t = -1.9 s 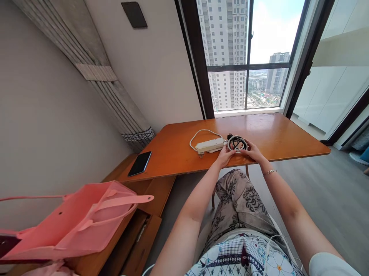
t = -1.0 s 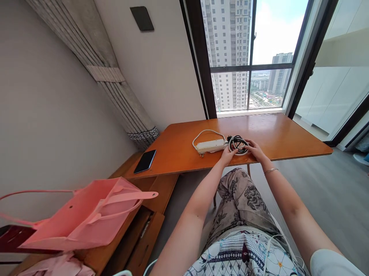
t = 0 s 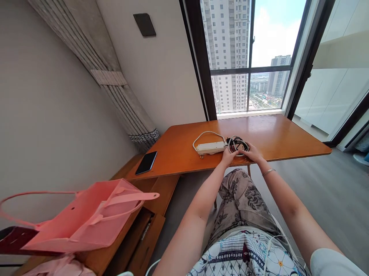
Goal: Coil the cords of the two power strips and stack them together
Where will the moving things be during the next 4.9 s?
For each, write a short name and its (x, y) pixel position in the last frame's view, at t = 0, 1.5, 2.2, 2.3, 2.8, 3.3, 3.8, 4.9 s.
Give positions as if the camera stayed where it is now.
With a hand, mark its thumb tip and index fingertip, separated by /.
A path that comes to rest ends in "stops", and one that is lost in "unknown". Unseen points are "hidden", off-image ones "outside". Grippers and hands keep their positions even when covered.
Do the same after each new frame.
cream power strip with black cord: (210, 148) (205, 147) (203, 144) (203, 144) (203, 144) (202, 144) (196, 140) (220, 141)
left hand: (241, 150)/(236, 147) (227, 156)/(230, 146) (221, 149)/(221, 143) (221, 150)/(221, 143) (221, 149)/(221, 144) (222, 150)/(221, 144) (215, 135)/(212, 128) (220, 123)/(219, 116)
right hand: (239, 150)/(240, 143) (252, 130)/(253, 129) (281, 129)/(274, 128) (279, 129)/(273, 130) (245, 142)/(248, 137) (240, 156)/(236, 152) (259, 142)/(257, 139) (294, 73)/(287, 76)

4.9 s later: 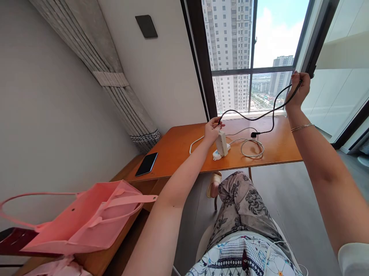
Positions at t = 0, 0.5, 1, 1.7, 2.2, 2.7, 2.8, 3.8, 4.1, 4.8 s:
cream power strip with black cord: (221, 143) (223, 146) (228, 147) (225, 154) (232, 150) (232, 153) (231, 153) (234, 161) (238, 161) (236, 163)
left hand: (221, 125)/(220, 118) (220, 126)/(220, 120) (225, 130)/(226, 124) (222, 120)/(221, 127) (231, 117)/(232, 126) (242, 125)/(238, 132) (240, 125)/(236, 132) (227, 114)/(228, 130) (230, 116)/(232, 128) (232, 123)/(233, 129)
right hand: (298, 75)/(290, 77) (284, 110)/(282, 110) unknown

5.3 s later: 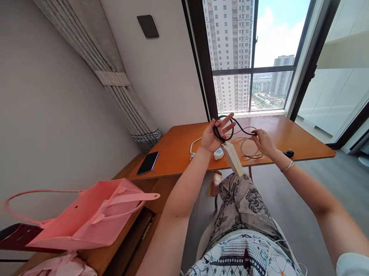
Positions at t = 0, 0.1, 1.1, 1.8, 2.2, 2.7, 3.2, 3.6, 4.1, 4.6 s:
cream power strip with black cord: (232, 159) (232, 159) (236, 162) (237, 172) (236, 172) (230, 154) (230, 159) (238, 177) (239, 164) (241, 171)
left hand: (216, 117)/(217, 127) (215, 117)/(218, 127) (238, 123)/(244, 129) (240, 128)/(235, 140) (229, 120)/(232, 132) (209, 110)/(217, 118) (234, 123)/(235, 129) (239, 124)/(240, 139) (219, 112)/(222, 127) (219, 113)/(223, 128)
right hand: (253, 136)/(250, 134) (257, 135)/(253, 132) (236, 141)/(232, 132) (242, 135)/(239, 135) (244, 125)/(245, 137) (242, 155)/(239, 144) (239, 140)/(236, 146) (236, 128)/(231, 120) (236, 163)/(238, 143) (238, 168)/(235, 160)

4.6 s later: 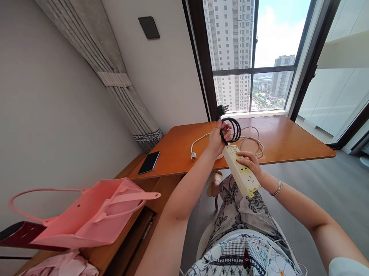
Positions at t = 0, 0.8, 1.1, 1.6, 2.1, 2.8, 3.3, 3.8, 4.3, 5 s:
cream power strip with black cord: (241, 170) (247, 136) (244, 137) (248, 136) (246, 135) (265, 119) (256, 121) (278, 110) (267, 122) (266, 122)
left hand: (219, 113)/(223, 128) (231, 125)/(229, 140) (235, 132)/(240, 139) (238, 138)/(238, 134) (241, 143)/(237, 135) (237, 148)/(236, 145) (235, 150)/(235, 144) (236, 153)/(237, 147) (236, 154)/(238, 149) (237, 155)/(239, 151)
right hand: (238, 167)/(235, 159) (246, 132)/(242, 133) (241, 132)/(241, 134) (247, 130)/(246, 134) (247, 136)/(246, 135) (268, 118)/(270, 120) (262, 122)/(260, 123) (282, 110)/(282, 112) (269, 122)/(273, 125) (269, 128)/(271, 126)

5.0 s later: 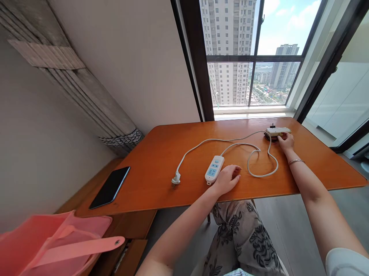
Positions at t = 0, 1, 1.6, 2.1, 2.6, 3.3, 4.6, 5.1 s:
white power strip with blue sockets: (214, 169) (214, 169) (214, 169) (214, 169) (214, 172) (211, 189) (240, 210) (236, 251)
left hand: (239, 176)/(241, 171) (239, 176)/(241, 175) (235, 174)/(240, 170) (232, 169)/(236, 163) (221, 155)/(219, 144) (239, 167)/(236, 168) (251, 168)/(249, 176) (249, 174)/(237, 185)
right hand: (278, 137)/(280, 133) (272, 135)/(269, 137) (256, 153)/(259, 145) (245, 159)/(248, 154) (250, 148)/(253, 148) (296, 132)/(283, 130) (247, 166)/(247, 155) (257, 169)/(250, 165)

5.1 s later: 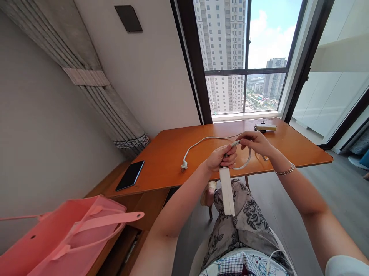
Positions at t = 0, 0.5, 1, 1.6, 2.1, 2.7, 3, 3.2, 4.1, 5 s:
white power strip with blue sockets: (227, 191) (233, 167) (229, 172) (226, 162) (231, 193) (220, 204) (216, 193) (217, 193) (218, 175) (221, 195)
left hand: (233, 142)/(227, 154) (209, 127)/(221, 139) (211, 130)/(220, 140) (230, 144)/(234, 136) (240, 148)/(247, 155) (225, 147)/(225, 160) (203, 131)/(213, 149) (200, 130)/(213, 148) (202, 133)/(208, 148) (206, 143)/(213, 159)
right hand: (239, 141)/(236, 142) (244, 157)/(243, 142) (242, 159)/(233, 152) (238, 163)/(235, 162) (232, 155)/(226, 146) (243, 149)/(240, 154) (251, 148)/(244, 150) (252, 148)/(245, 149) (249, 162)/(244, 161) (242, 152)/(239, 152)

